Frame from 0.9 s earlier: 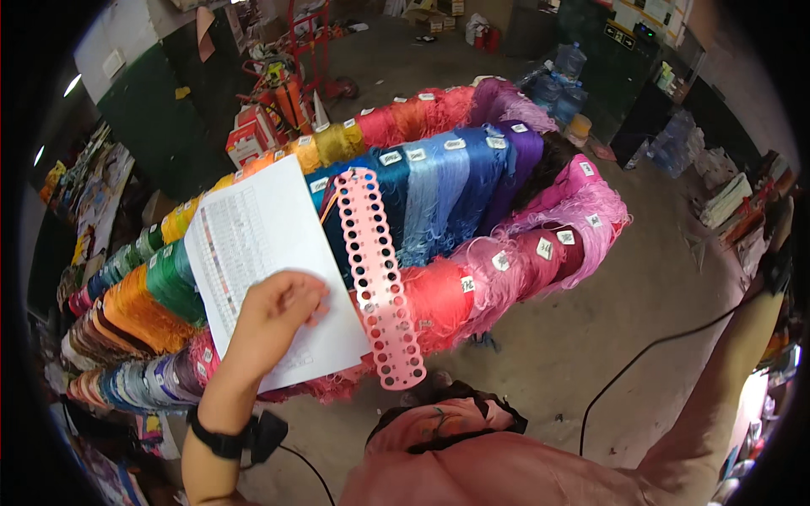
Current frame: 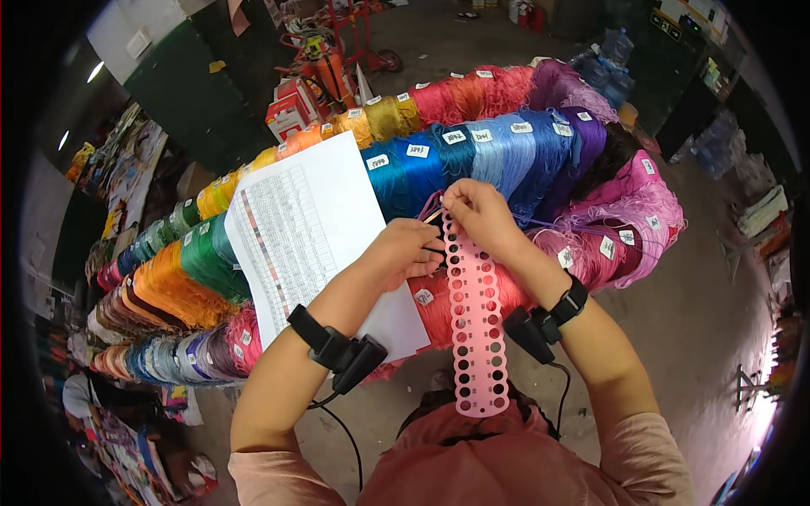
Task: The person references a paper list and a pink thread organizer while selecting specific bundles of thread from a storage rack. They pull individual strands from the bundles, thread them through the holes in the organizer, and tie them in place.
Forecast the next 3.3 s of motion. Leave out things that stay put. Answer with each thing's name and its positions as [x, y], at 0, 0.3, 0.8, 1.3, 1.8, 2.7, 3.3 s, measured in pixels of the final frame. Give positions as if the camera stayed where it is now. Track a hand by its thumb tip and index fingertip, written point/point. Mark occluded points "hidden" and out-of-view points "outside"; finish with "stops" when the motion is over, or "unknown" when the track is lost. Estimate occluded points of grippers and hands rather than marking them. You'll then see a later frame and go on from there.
pink thread organizer: [476, 310] [469, 262] [463, 259] [462, 257] [459, 260] [464, 266] hidden
purple thread strand: [537, 223] [543, 204] [529, 191] [518, 194] [522, 208] [303, 259] hidden
left hand: [435, 227]/[441, 234] [436, 214]/[437, 224] [411, 193]/[419, 191] [385, 183]/[391, 178] [373, 180]/[384, 178] [161, 393]/[166, 387] [517, 364]/[518, 365]
right hand: [448, 204]/[449, 211] [450, 188]/[453, 192] [430, 178]/[434, 181] [441, 184]/[437, 181] [445, 187]/[443, 179] [417, 215]/[416, 186] [713, 346]/[713, 344]

